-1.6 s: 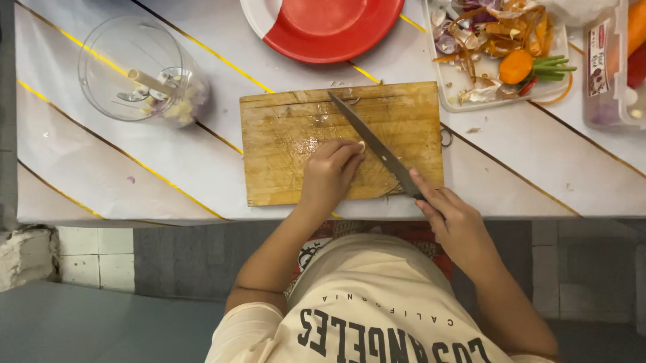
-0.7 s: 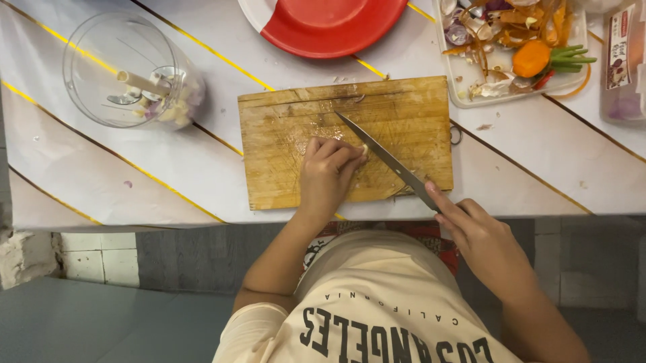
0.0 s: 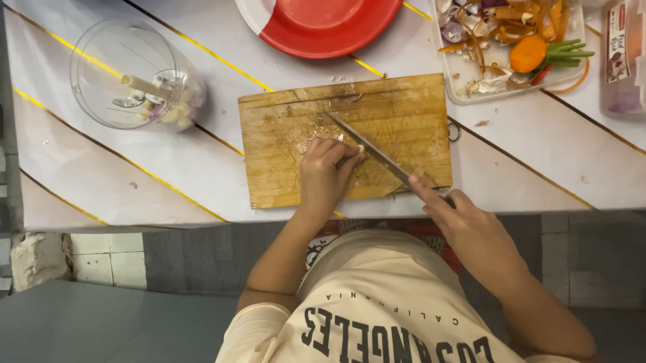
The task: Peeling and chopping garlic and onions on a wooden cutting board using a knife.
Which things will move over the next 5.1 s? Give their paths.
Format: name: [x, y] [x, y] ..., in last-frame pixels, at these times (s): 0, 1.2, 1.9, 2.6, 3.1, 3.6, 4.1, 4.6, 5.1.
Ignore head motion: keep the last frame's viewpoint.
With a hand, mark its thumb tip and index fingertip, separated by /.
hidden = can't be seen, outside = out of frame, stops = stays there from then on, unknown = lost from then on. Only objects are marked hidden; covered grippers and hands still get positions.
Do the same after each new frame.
large kitchen knife with black handle: [392, 165] [382, 161] [379, 161] [384, 162] [378, 152] [377, 152] [374, 157] [373, 156] [366, 150]
right hand: [426, 212]/[408, 182] [423, 208]/[405, 181] [420, 210]/[402, 181] [423, 213]/[404, 182] [420, 201]/[400, 172] [416, 197]/[398, 170] [416, 202]/[398, 175] [414, 202]/[394, 173] [404, 195]/[386, 167]

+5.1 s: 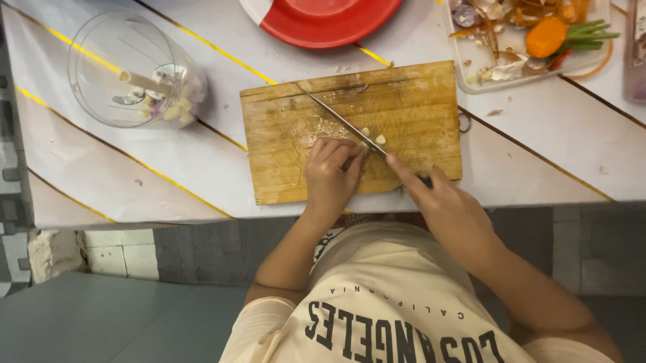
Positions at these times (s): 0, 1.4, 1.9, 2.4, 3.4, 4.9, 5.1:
large kitchen knife with black handle: [371, 144] [362, 137] [417, 138] [430, 138] [428, 134] [429, 97] [405, 83]
peeled garlic clove: [363, 144] [369, 142] [378, 149] hidden hidden hidden hidden
left hand: [365, 149]/[362, 152] [364, 152]/[361, 152] [388, 161]/[381, 152] [390, 140]/[390, 138] [392, 135]/[397, 133] [119, 70]/[124, 77] [131, 84]/[110, 56]
right hand: [412, 191]/[393, 162] [404, 182]/[387, 154] [451, 193]/[438, 152] [455, 188]/[451, 144] [454, 188]/[455, 144] [459, 155]/[462, 118] [432, 117]/[434, 82]

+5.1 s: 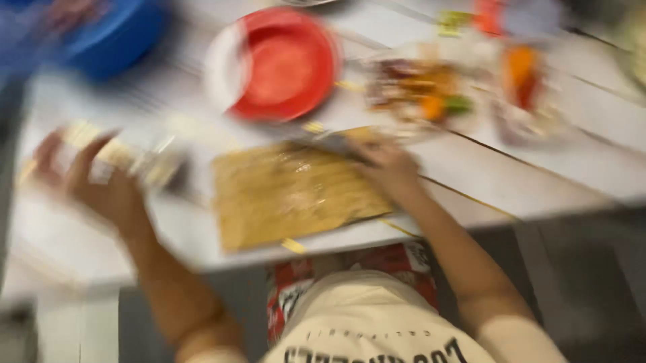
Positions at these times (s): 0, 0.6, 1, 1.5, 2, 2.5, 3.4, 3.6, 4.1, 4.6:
large kitchen knife with black handle: [338, 146] [325, 136] [325, 136] [325, 136] [325, 136] [325, 136] [324, 138] [331, 138] [284, 132] [176, 159]
peeled garlic clove: hidden hidden hidden [546, 110] [543, 105] [354, 160] [291, 184] stops
left hand: [124, 146]/[112, 129] [195, 138]/[196, 122] [192, 145]/[198, 125] [197, 143]/[205, 127] [198, 143]/[203, 126] [198, 145]/[200, 133] [181, 150]/[180, 138] [204, 151]/[204, 140] [155, 181]/[149, 176] [133, 188]/[62, 171]
right hand: [356, 166]/[351, 141] [576, 102]/[556, 95] [539, 109]/[534, 105] [547, 120]/[536, 112] [544, 113]/[539, 106] [358, 172]/[346, 158] [309, 162]/[294, 127] [343, 160]/[332, 140] [280, 152]/[269, 141] [158, 179]/[141, 158]

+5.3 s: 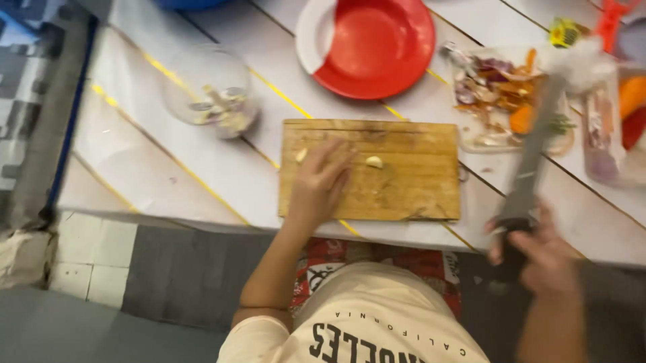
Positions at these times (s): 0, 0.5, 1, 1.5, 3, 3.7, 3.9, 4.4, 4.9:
large kitchen knife with black handle: [525, 187] [416, 196] [416, 205] [439, 157] [554, 186] [403, 196] [403, 198] [405, 207] [404, 201]
peeled garlic clove: [374, 161] [390, 168] [390, 164] [389, 166] hidden [379, 175] [379, 172] stops
left hand: [339, 165]/[346, 151] [392, 176]/[388, 170] [393, 171]/[386, 172] [392, 175]/[386, 173] [444, 101]/[451, 94] [383, 181]/[379, 164] [381, 182]/[378, 178] [383, 175]/[378, 181] [383, 177]/[377, 182]
right hand: [511, 235]/[519, 193] [448, 240]/[440, 205] [456, 251]/[443, 211] [471, 208]/[459, 166] [575, 236]/[588, 205] [438, 242]/[427, 210] [442, 242]/[428, 207] [443, 249]/[428, 210] [440, 241]/[426, 201]

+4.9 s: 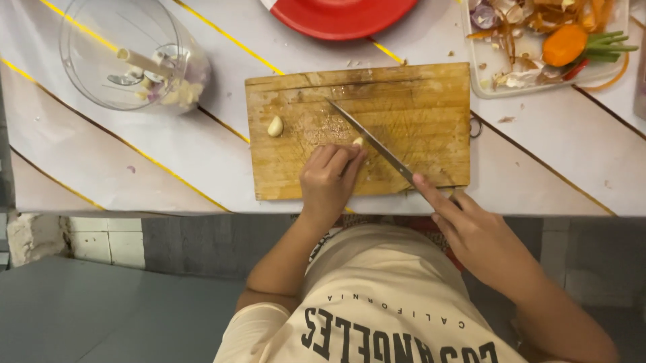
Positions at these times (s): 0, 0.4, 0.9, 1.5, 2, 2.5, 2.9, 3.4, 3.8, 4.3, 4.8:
large kitchen knife with black handle: [396, 163] [380, 157] [386, 161] [381, 157] [387, 160] [386, 162] [382, 160] [375, 153] [377, 161] [373, 159] [370, 151]
right hand: [435, 221]/[418, 175] [422, 210]/[395, 175] [430, 222]/[406, 179] [423, 214]/[397, 171] [429, 221]/[407, 180] [427, 221]/[405, 179] [424, 220]/[403, 180] [420, 212]/[394, 170] [423, 219]/[396, 178] [418, 217]/[393, 177] [407, 202]/[382, 162]

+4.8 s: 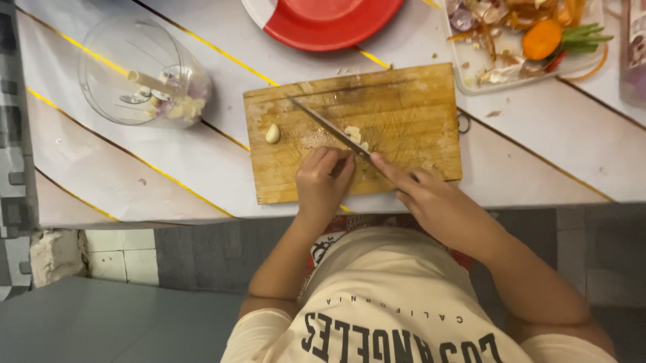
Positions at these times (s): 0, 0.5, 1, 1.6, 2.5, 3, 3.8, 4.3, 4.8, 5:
large kitchen knife with black handle: [358, 149] [404, 143] [426, 127] [432, 120] [439, 130] [434, 128] [389, 155] [390, 160] [381, 150] [384, 157]
plump peeled garlic clove: [273, 133] [273, 133] [273, 133] [273, 133] [273, 133] [285, 134] [359, 143] stops
left hand: [351, 156]/[349, 157] [361, 144]/[363, 140] [351, 137]/[348, 135] [200, 86]/[198, 83] [116, 91]/[115, 72] [279, 143]/[281, 131] [354, 152]/[358, 149] stops
right hand: [397, 196]/[371, 159] [436, 200]/[423, 146] [445, 190]/[450, 131] [447, 185]/[456, 126] [450, 192]/[460, 133] [446, 196]/[459, 138] [421, 203]/[405, 162] [426, 212]/[407, 171] [417, 202]/[394, 160] [422, 210]/[399, 170]

